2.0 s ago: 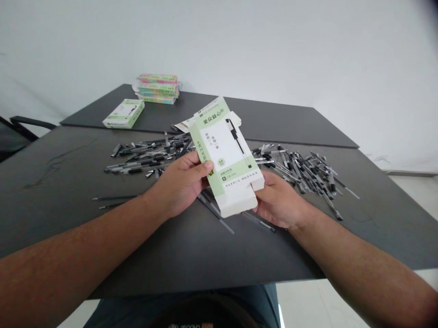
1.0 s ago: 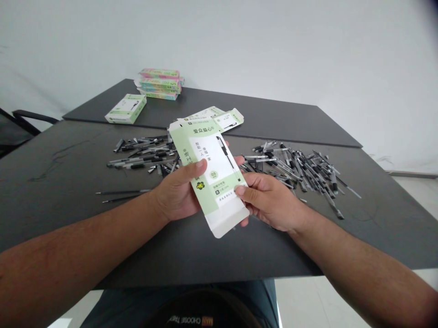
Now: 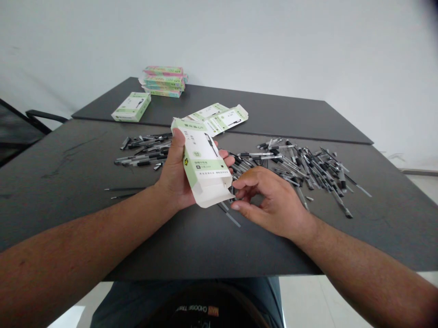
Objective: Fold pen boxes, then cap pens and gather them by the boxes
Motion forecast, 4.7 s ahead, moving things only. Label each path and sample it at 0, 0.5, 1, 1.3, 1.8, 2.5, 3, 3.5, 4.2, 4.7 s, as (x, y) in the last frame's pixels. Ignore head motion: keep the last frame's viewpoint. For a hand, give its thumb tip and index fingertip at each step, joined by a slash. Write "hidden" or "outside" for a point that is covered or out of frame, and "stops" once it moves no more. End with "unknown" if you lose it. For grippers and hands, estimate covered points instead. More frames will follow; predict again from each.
green and white pen box: (204, 159) (205, 158) (206, 160) (210, 165) (236, 157) (222, 182) (222, 183) (222, 182) (222, 176) (222, 176)
left hand: (187, 121)/(216, 144) (191, 124)/(218, 146) (192, 123)/(218, 147) (202, 131)/(224, 148) (204, 158)/(187, 146) (225, 196)/(240, 166) (224, 197)/(240, 168) (224, 195)/(240, 169) (225, 190)/(236, 163) (226, 190)/(238, 166)
right hand: (231, 204)/(234, 191) (239, 190)/(243, 191) (240, 200)/(243, 184) (235, 200)/(231, 197) (271, 170)/(267, 173) (252, 196)/(244, 197) (251, 197)/(244, 199) (255, 194)/(244, 199) (244, 220)/(227, 212) (240, 221)/(221, 210)

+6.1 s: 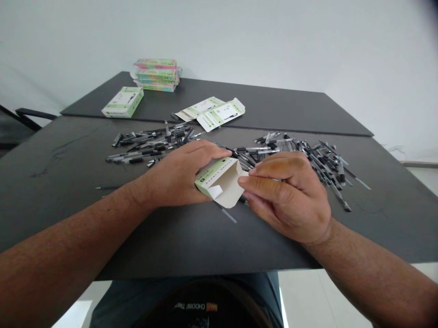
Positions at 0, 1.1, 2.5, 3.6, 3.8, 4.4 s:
green and white pen box: (216, 174) (216, 179) (219, 185) (220, 190) stops
left hand: (218, 186)/(231, 158) (221, 189)/(231, 163) (221, 193)/(232, 175) (224, 194)/(231, 184) (226, 195)/(231, 183) (226, 197)/(230, 184)
right hand: (246, 186)/(239, 188) (235, 190)/(227, 188) (228, 192)/(237, 179) (222, 205)/(236, 182) (217, 208)/(233, 183) (212, 215)/(231, 185)

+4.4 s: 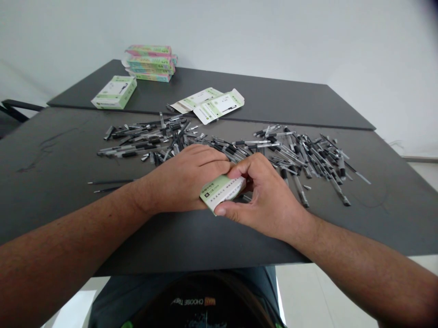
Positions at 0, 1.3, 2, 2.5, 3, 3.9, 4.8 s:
green and white pen box: (219, 188) (215, 150) (234, 125) (235, 129) (236, 130) (240, 125) (226, 148)
left hand: (224, 192)/(228, 179) (211, 160)/(232, 132) (222, 168)/(233, 147) (223, 169)/(234, 145) (222, 172)/(238, 146) (219, 162)/(230, 152) (219, 153)/(209, 111)
right hand: (210, 211)/(229, 181) (232, 161)/(238, 147) (236, 159)/(246, 126) (231, 176)/(236, 136) unknown

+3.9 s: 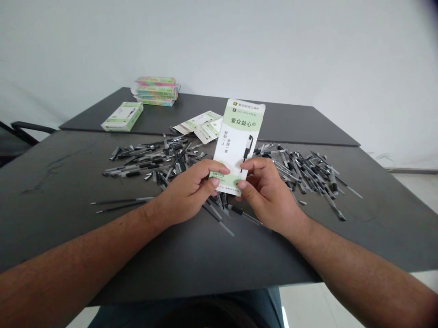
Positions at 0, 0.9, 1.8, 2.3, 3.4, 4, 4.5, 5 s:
green and white pen box: (237, 148) (225, 168) (220, 184) (228, 166) (178, 118) (76, 107) (89, 111) (99, 114)
left hand: (219, 181)/(228, 171) (219, 173)/(209, 135) (235, 220)/(211, 136) (225, 177)/(222, 154) (172, 135)/(171, 117) (82, 110)/(75, 109) unknown

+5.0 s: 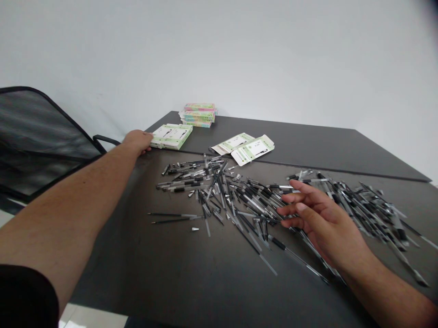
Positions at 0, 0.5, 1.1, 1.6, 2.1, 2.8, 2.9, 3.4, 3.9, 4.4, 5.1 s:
green and white pen box: (253, 149) (253, 149) (253, 149) (253, 149) (258, 148) (255, 139) (254, 137) (270, 157) (276, 187) (263, 237) (262, 209)
right hand: (294, 199)/(290, 185) (292, 199)/(288, 185) (289, 203)/(286, 184) (290, 205)/(287, 185) (291, 206)/(286, 183) (291, 205)/(285, 183) (291, 205)/(285, 183) (313, 192)/(332, 162) (307, 190)/(307, 174) (298, 215)/(293, 179) (285, 220)/(281, 208)

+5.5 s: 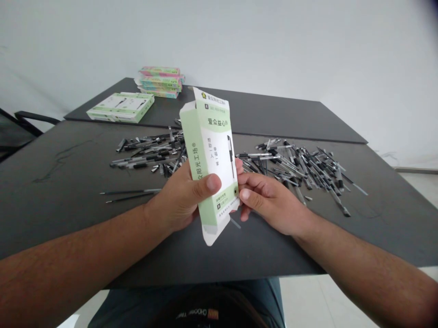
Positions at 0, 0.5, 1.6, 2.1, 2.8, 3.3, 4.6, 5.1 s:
green and white pen box: (214, 164) (227, 164) (231, 177) (235, 176) (259, 184) (249, 178) (268, 152) (250, 176)
left hand: (227, 179)/(244, 168) (232, 162)/(229, 158) (236, 174)/(236, 172) (232, 174)/(232, 174) (223, 192)/(245, 163) (221, 193)/(226, 198) (231, 172)/(228, 149) (244, 194)/(239, 177)
right hand: (232, 198)/(230, 197) (250, 176)/(242, 198) (233, 199)/(232, 185) (233, 195)/(234, 183) (260, 183)/(259, 171) (257, 176)/(254, 164) (278, 141)/(274, 150) (251, 161)/(249, 159)

